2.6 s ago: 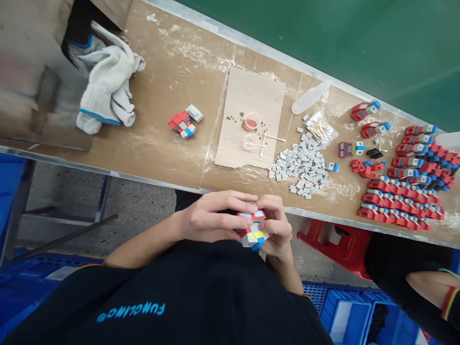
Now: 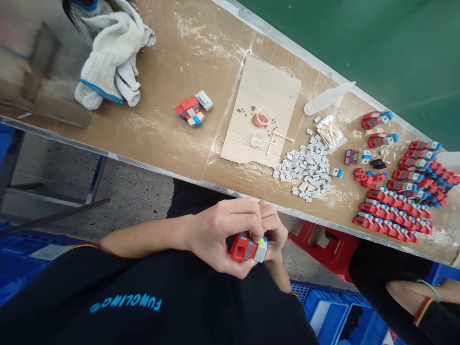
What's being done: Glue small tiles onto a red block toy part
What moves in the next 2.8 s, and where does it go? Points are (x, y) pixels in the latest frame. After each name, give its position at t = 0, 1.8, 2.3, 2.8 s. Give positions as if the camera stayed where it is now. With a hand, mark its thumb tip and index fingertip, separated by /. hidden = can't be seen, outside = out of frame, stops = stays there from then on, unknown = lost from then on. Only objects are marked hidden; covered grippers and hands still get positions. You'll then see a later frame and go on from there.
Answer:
red block toy part with grey, blue and yellow top: (249, 248) (224, 206) (217, 188) (229, 214)
right hand: (252, 239)/(254, 237) (205, 209)/(226, 200) (190, 213)/(215, 190) (205, 227)/(229, 204)

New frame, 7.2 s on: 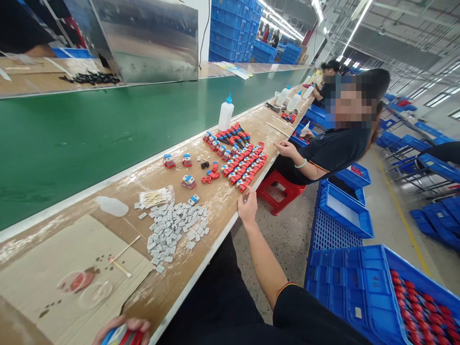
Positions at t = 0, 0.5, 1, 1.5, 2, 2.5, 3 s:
red block toy part with grey, blue and yellow top: (242, 186) (243, 189) (242, 199) (245, 211) (241, 214) (247, 220) (260, 236)
right hand: (243, 196)/(245, 187) (239, 195)/(243, 189) (246, 200)/(241, 198) (253, 211)/(237, 210) (241, 223)/(240, 204) (265, 225)/(245, 210) (272, 249)/(246, 229)

